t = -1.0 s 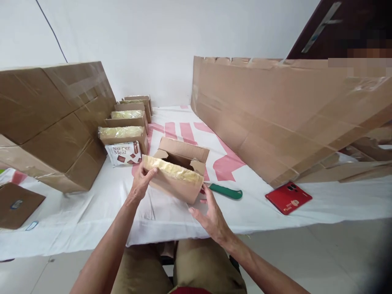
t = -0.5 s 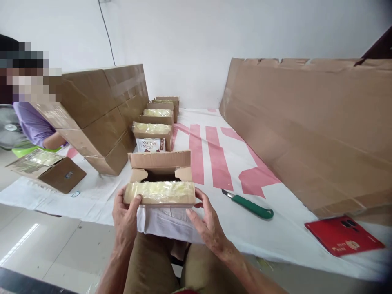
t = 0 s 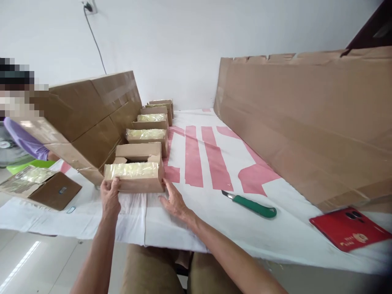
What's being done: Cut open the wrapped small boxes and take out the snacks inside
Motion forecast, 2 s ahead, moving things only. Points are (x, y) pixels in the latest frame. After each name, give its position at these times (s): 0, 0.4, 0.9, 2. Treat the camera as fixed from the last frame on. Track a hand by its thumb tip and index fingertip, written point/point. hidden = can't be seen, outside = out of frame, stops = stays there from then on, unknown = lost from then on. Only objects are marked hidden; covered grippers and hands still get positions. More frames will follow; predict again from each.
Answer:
small cardboard box with yellow-taped flap: (135, 171) (139, 167) (140, 163) (138, 163)
right hand: (159, 196)/(159, 177) (163, 196)/(160, 181) (162, 199)/(158, 183) (166, 184)/(162, 183)

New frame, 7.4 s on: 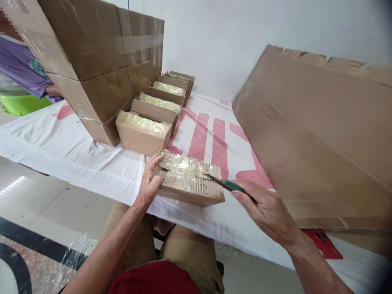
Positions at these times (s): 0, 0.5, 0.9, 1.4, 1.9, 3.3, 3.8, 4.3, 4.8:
green utility knife: (232, 186) (187, 170) (189, 169) (194, 170) (187, 170) (241, 182) (212, 176) (205, 173) hidden
left hand: (160, 178)/(163, 158) (160, 177)/(164, 158) (160, 177)/(162, 160) (159, 176)/(163, 160) (159, 177)/(163, 160) (163, 174)/(160, 154) (175, 176)/(180, 167) stops
right hand: (235, 189)/(226, 184) (186, 171)/(193, 174) (190, 171)/(197, 175) (196, 172)/(201, 173) (190, 173)/(196, 172) (243, 180)/(245, 185) (214, 176)/(217, 179) (209, 176)/(213, 177) unknown

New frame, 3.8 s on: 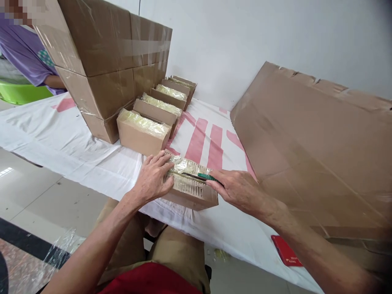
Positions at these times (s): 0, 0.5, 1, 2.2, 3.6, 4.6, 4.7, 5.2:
small cardboard box with torn corrugated flaps: (189, 182) (188, 182) (187, 182) (186, 182) (187, 193) (190, 184) stops
green utility knife: (206, 177) (200, 175) hidden (230, 210) stops
yellow snack carton: hidden hidden hidden hidden (189, 178) (232, 160) (218, 164) (104, 136)
left hand: (171, 176)/(176, 167) (170, 179)/(177, 164) (169, 177)/(175, 164) (159, 178)/(169, 180) (154, 201)/(166, 202) (151, 167)/(149, 151) (137, 168)/(134, 147) (54, 147)/(70, 121)

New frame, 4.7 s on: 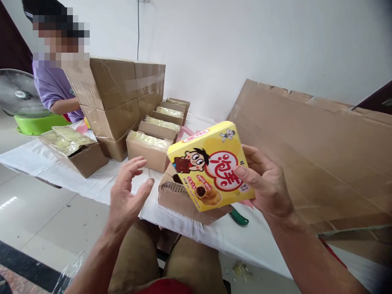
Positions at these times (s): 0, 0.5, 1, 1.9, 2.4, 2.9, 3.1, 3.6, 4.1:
small cardboard box with torn corrugated flaps: (191, 200) (191, 200) (191, 200) (191, 200) (191, 200) (191, 200) (191, 200) (197, 187) (147, 162)
yellow snack carton: (211, 167) (129, 154) (97, 139) (140, 164) (146, 156) (147, 152) stops
left hand: (151, 177)/(147, 161) (99, 165)/(102, 146) (70, 154)/(81, 140) (134, 168)/(133, 160) (142, 161)/(137, 153) unknown
right hand: (233, 166)/(232, 149) (164, 154)/(165, 129) (131, 156)/(140, 130) (151, 179)/(158, 169) unknown

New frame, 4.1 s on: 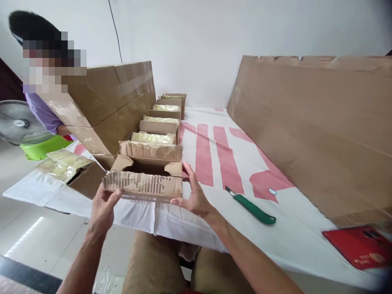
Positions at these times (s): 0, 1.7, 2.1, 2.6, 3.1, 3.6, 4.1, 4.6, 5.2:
small cardboard box with torn corrugated flaps: (147, 176) (133, 172) stops
small cardboard box with yellow-taped top: (72, 172) hidden (72, 201) (155, 211) (198, 197) (198, 196) (193, 195) (198, 196) (202, 196)
right hand: (170, 200)/(183, 161) (118, 213)/(113, 195) (100, 226)/(100, 196) (194, 243)/(194, 215) (256, 221)/(250, 201) (228, 195)/(220, 183) (215, 193)/(222, 186) (230, 186)/(229, 187) (265, 211)/(255, 204)

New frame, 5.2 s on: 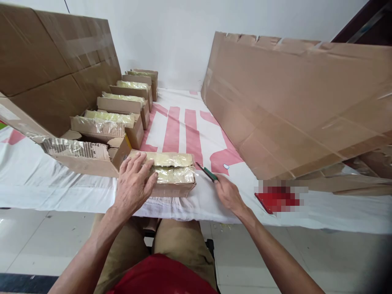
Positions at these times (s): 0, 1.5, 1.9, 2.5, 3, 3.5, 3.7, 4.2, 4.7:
green utility knife: (209, 174) (213, 179) (215, 186) (231, 187) (211, 186) (216, 191) (219, 194) stops
left hand: (153, 172)/(153, 162) (147, 164)/(152, 163) (147, 164)/(153, 162) (147, 163)/(153, 161) (149, 151)/(154, 150) (153, 142)/(153, 130) (154, 149)/(154, 138) (148, 193)/(151, 169) (150, 189)/(154, 177)
right hand: (216, 180)/(211, 176) (222, 181)/(215, 172) (227, 193)/(217, 184) (235, 189)/(231, 179) (209, 184)/(202, 177) (169, 178)/(170, 168) (173, 186)/(164, 183) (175, 182)/(165, 172) (177, 164)/(171, 156)

